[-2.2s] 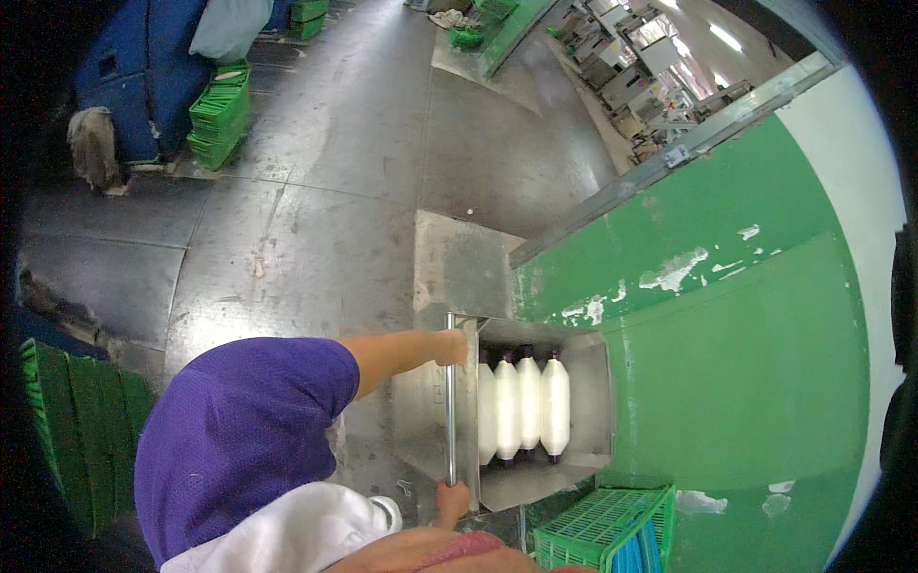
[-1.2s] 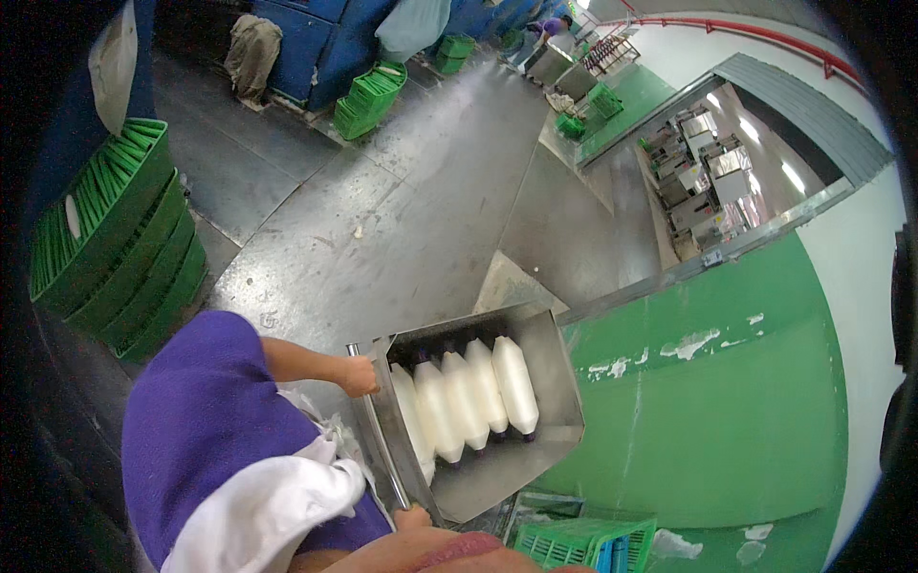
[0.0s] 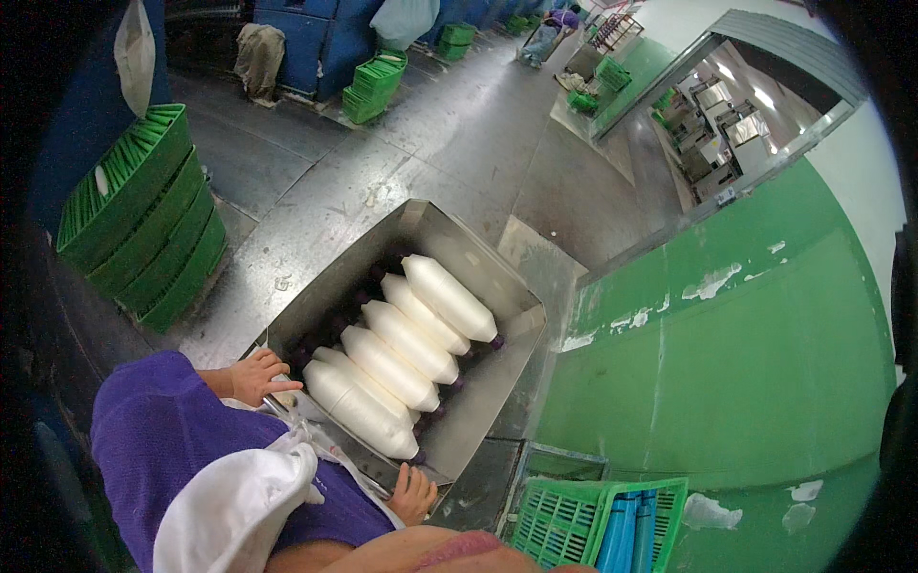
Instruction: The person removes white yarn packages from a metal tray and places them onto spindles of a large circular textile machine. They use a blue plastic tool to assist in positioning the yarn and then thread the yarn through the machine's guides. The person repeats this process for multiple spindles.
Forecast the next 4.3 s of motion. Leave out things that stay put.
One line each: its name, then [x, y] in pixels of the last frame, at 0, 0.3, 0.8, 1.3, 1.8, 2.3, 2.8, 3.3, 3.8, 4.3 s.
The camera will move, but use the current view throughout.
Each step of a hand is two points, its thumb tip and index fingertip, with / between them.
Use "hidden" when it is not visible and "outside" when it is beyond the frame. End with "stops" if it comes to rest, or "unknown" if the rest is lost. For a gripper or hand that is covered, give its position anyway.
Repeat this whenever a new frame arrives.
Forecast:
metal cart: [406, 344] [430, 316] [475, 236] [520, 175] [525, 121] [527, 87] [518, 64] [492, 44] [462, 32] [435, 23]
large white yarn package: [390, 368] [415, 338] [463, 248] [512, 189] [520, 134] [526, 97] [519, 71] [496, 50] [467, 37] [441, 27]
large white yarn package: [359, 410] [392, 380] [448, 282] [507, 208] [519, 146] [524, 106] [519, 78] [499, 56] [472, 42] [443, 31]
left hand: [270, 397]/[300, 389] [304, 375]/[335, 362] [381, 277]/[416, 262] [462, 201]/[486, 189] [486, 140]/[502, 130] [493, 102]/[504, 95] [499, 77]/[506, 69] [486, 59]/[489, 51] [466, 49]/[464, 41] [433, 37]/[431, 30]
right hand: [390, 487]/[405, 467] [430, 463]/[442, 431] [493, 358]/[503, 330] [547, 258]/[553, 238] [555, 183]/[557, 164] [550, 132]/[548, 116] [546, 99]/[541, 86] [523, 70]/[517, 60] [493, 50]/[485, 43] [462, 36]/[455, 30]

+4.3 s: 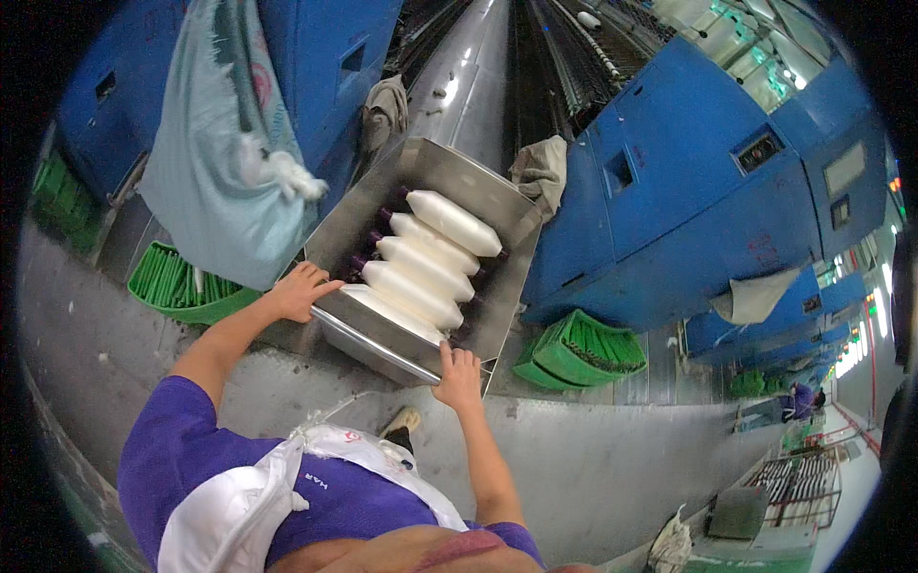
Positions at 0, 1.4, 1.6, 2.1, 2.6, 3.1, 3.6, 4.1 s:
metal cart: [422, 264] [489, 108] [492, 94] [502, 66] [518, 49] [525, 28] [530, 18] [538, 19]
large white yarn package: [412, 295] [488, 124] [490, 109] [500, 76] [514, 57] [523, 34] [528, 23] [537, 23]
large white yarn package: [392, 315] [482, 135] [485, 119] [493, 81] [506, 59] [520, 38] [527, 26] [535, 25]
left hand: [310, 313]/[338, 283] [430, 134]/[450, 117] [445, 116]/[456, 101] [452, 75]/[465, 66] [473, 50]/[482, 44] [496, 33]/[504, 28] [508, 22]/[516, 18] [515, 21]/[521, 17]
right hand: [441, 382]/[445, 346] [522, 174]/[519, 151] [521, 155]/[518, 133] [515, 107]/[516, 93] [520, 77]/[522, 67] [538, 57]/[538, 48] [546, 44]/[545, 36] [549, 39]/[548, 32]

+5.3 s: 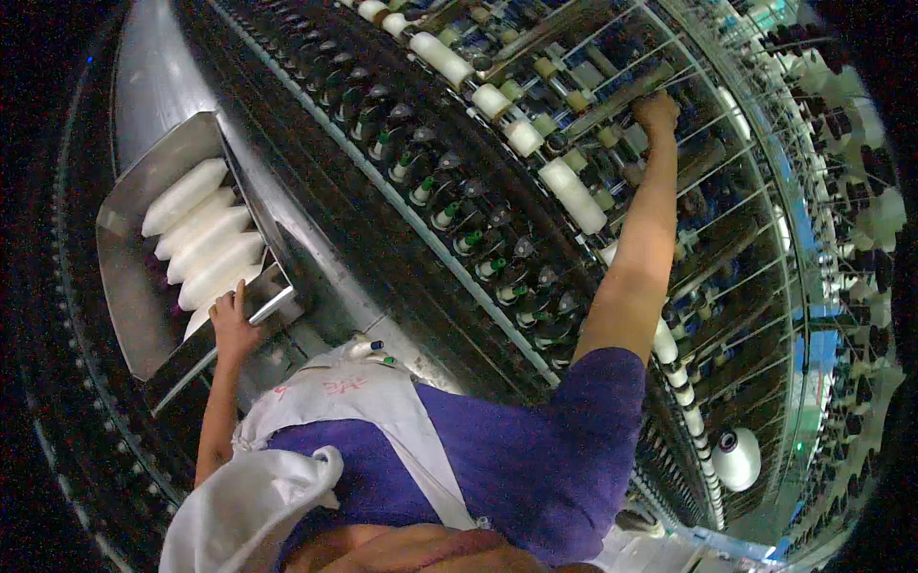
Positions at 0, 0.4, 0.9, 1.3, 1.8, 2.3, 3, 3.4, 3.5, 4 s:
metal cart: [194, 258] [176, 220] [170, 207] [168, 197] [170, 207] [146, 222] [150, 231] [160, 232] [160, 232] [148, 213]
large white yarn package: [221, 271] [198, 222] [190, 204] [187, 204] [188, 204] [175, 239] [177, 245] [183, 240] [183, 240] [200, 252]
large white yarn package: [218, 304] [201, 239] [195, 224] [191, 225] [192, 228] hidden hidden [185, 280] stops
left hand: [253, 325]/[240, 282] [223, 277]/[216, 231] [214, 251]/[209, 208] [214, 251]/[208, 211] [215, 256]/[208, 211] [215, 272]/[207, 229] [222, 272]/[207, 228] [160, 276]/[152, 265] [157, 287]/[152, 277] [171, 294]/[170, 267]
right hand: [638, 98]/[645, 100] [632, 145]/[666, 139] [608, 152]/[654, 160] [599, 162]/[636, 152] [520, 230]/[531, 233] [500, 236]/[518, 252] [394, 328]/[397, 322] [320, 293]/[315, 277] [283, 266]/[279, 251] [221, 273]/[222, 255]

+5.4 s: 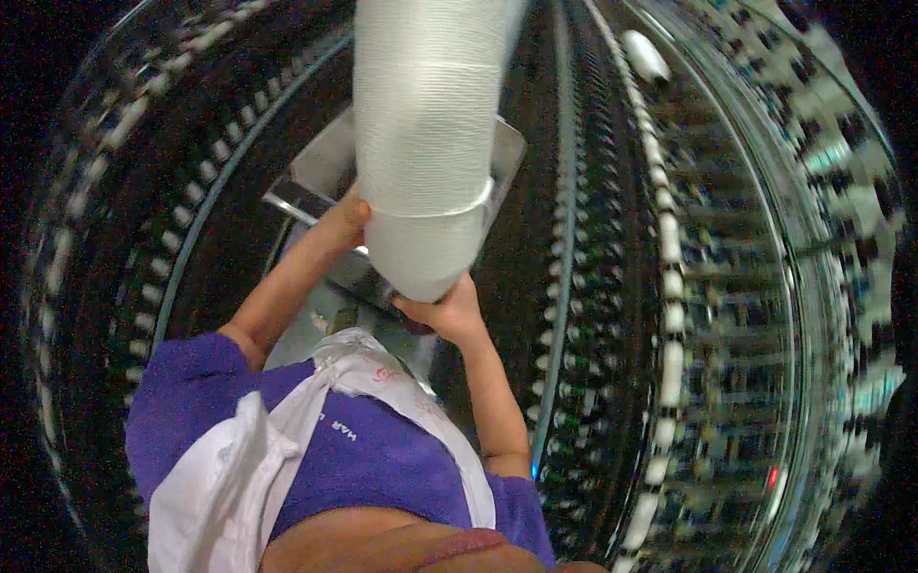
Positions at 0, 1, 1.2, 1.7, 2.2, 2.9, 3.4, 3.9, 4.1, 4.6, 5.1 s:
large white yarn package: [427, 136] [741, 245] [726, 256] [764, 298] [720, 241] stops
large white yarn package: [382, 236] [382, 236] [382, 236] [360, 304] [372, 239] [351, 121] [121, 79] [130, 95] [132, 88] [128, 98] [110, 118]
left hand: [386, 202]/[424, 169] [479, 287]/[496, 272] [384, 206]/[388, 197] [296, 264]/[310, 271] [326, 203]/[355, 194] [235, 97]/[309, 29] unknown
right hand: [404, 295]/[421, 261] [726, 334]/[748, 324] [726, 347]/[743, 333] [748, 395]/[763, 383] [462, 286]/[471, 274] [423, 219]/[426, 220] [398, 263]/[401, 262] [379, 301]/[383, 300] [395, 312]/[400, 312] [427, 378]/[432, 375] [429, 422]/[433, 421]

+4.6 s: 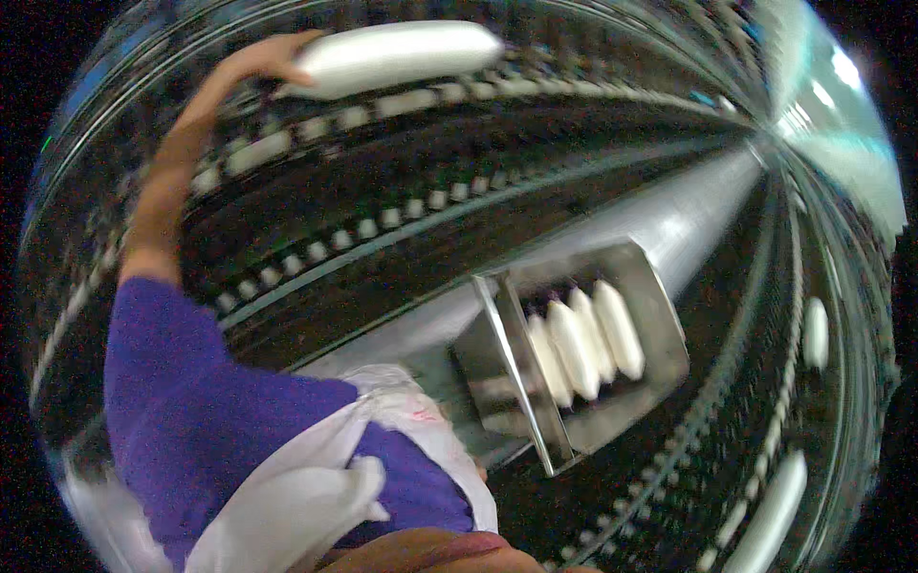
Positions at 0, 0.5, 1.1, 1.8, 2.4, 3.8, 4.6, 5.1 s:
large white yarn package: [397, 59] [413, 75] stops
small yarn bobbin on green tube: hidden hidden hidden outside outside outside outside [522, 544]
left hand: [313, 78]/[330, 31] [348, 480]/[495, 560] outside outside outside outside outside [512, 549]/[527, 564]
right hand: [466, 457]/[471, 458] [438, 490]/[442, 492] [381, 520]/[384, 522] [328, 534]/[329, 539] [327, 503]/[326, 506] outside outside outside

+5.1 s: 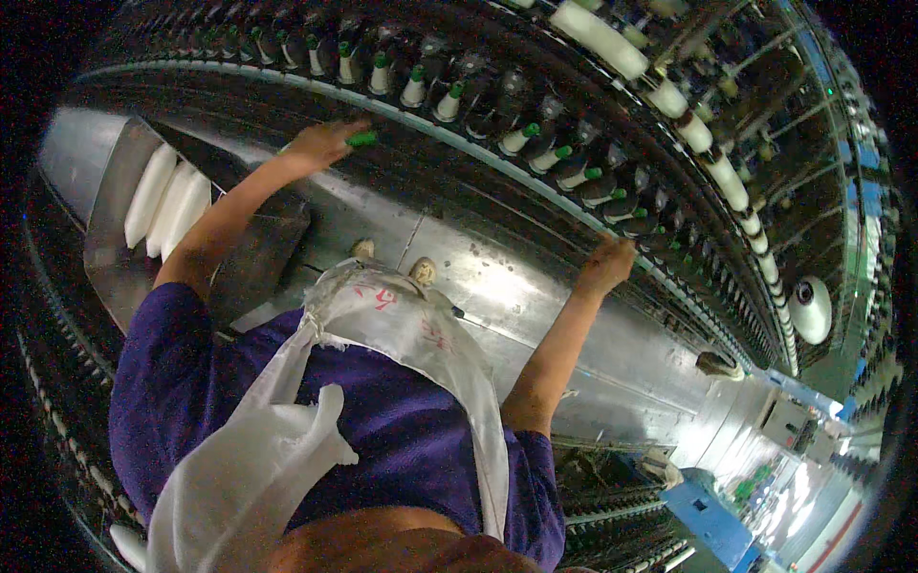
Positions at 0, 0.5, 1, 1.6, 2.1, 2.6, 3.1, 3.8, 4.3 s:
small yarn bobbin on green tube: [337, 142] [257, 137] [262, 143] [276, 127] [395, 105] [494, 120] [479, 124] [479, 124] hidden
rod with white roller sleeves: [602, 40] [602, 40] [602, 40] [602, 40] [602, 40] [602, 40] [605, 45] [558, 119] [419, 126]
left hand: [349, 148]/[362, 119] [251, 107]/[248, 102] [261, 118]/[258, 117] [270, 102]/[263, 97] [371, 102]/[382, 74] [507, 108]/[505, 90] [484, 143]/[486, 120] [571, 132]/[609, 121] [427, 135]/[456, 117]
right hand: [615, 237]/[607, 231] [466, 158]/[494, 138] [472, 153]/[488, 136] [481, 148]/[485, 143] [493, 128]/[496, 123] [620, 78]/[598, 69] [611, 59]/[599, 57] [585, 62]/[598, 61] [598, 15]/[612, 16]

